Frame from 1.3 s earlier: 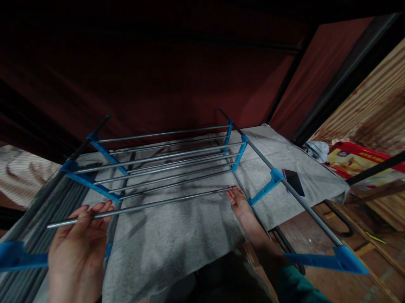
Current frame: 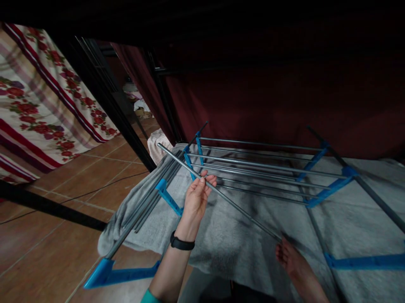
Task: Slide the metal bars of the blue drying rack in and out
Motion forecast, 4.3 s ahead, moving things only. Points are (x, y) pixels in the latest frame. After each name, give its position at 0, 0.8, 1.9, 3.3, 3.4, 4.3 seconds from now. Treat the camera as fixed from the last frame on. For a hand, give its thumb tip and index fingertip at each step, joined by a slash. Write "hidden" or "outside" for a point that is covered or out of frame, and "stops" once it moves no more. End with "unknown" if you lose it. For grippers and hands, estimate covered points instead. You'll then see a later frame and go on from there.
silver metal bar: (220, 193) (215, 190) (213, 181) (211, 178) (211, 180) (230, 198)
left hand: (206, 176)/(207, 174) (211, 181)/(212, 178) (225, 195)/(223, 189) (246, 218)/(239, 216) (248, 219)/(240, 217) (232, 195)/(231, 192)
right hand: (279, 239)/(280, 245) (266, 245)/(265, 249) (247, 244)/(248, 247) (250, 238)/(247, 237) (251, 240)/(249, 239) (298, 242)/(298, 243)

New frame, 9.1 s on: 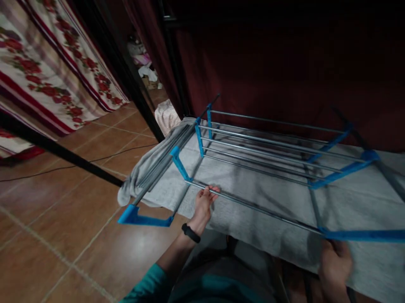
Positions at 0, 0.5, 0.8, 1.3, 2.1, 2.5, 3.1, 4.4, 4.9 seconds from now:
silver metal bar: (247, 204) (247, 205) (246, 207) (247, 204) (247, 203) (247, 206) (246, 206) (246, 204) (252, 196)
blue and metal drying rack: (250, 177) (252, 176) (252, 176) (251, 174) (253, 174) (253, 175) (252, 175) (251, 172) (247, 168)
left hand: (210, 184)/(212, 189) (210, 185)/(211, 191) (212, 187)/(212, 194) (192, 180)/(186, 176) (191, 178)/(190, 176) (190, 186)/(191, 178) (189, 186)/(191, 183) (189, 182)/(189, 183) unknown
right hand: (325, 239)/(323, 233) (267, 227)/(265, 211) (235, 205)/(226, 195) (238, 204)/(227, 195) (238, 203)/(228, 193) (238, 205)/(228, 196) (237, 204)/(228, 196) (231, 200)/(223, 196) (317, 247)/(312, 230)

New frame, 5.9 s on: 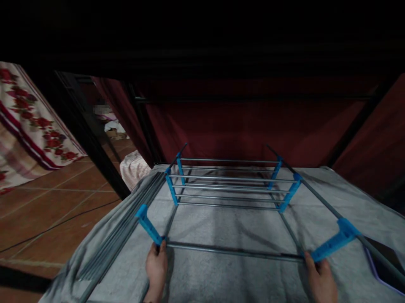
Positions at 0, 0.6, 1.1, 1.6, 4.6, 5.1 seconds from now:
blue and metal drying rack: (229, 207) (231, 200) (230, 196) (229, 197) (234, 205) (234, 205)
left hand: (163, 242)/(163, 244) (173, 230)/(174, 231) stops
right hand: (307, 254)/(308, 261) (309, 241)/(311, 250) (304, 238)/(307, 247) (304, 237)/(306, 246) (248, 262)/(243, 260) (274, 246)/(265, 245)

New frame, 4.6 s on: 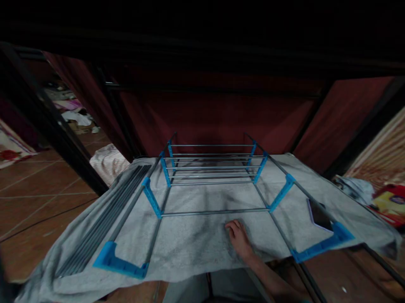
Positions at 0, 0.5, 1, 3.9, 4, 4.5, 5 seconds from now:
silver metal bar: hidden (212, 246) (216, 249) (205, 208) (202, 207) (199, 207) (192, 205)
right hand: (230, 231)/(226, 230) (248, 213)/(242, 214) (269, 211)/(270, 213) (269, 229)/(269, 227) (268, 226)/(269, 226) (264, 221)/(265, 225) (258, 222)/(261, 224)

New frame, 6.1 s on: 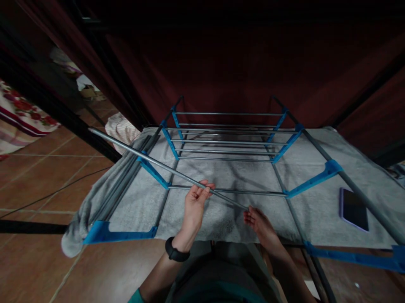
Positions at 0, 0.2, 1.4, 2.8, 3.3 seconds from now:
silver metal bar: (177, 173) (178, 173) (170, 170) hidden (236, 190)
left hand: (211, 187)/(207, 184) (209, 186)/(205, 183) (215, 196)/(210, 191) unknown
right hand: (249, 208)/(248, 212) (248, 211)/(247, 210) (234, 210)/(234, 218) (249, 177)/(246, 174) (274, 172)/(272, 169)

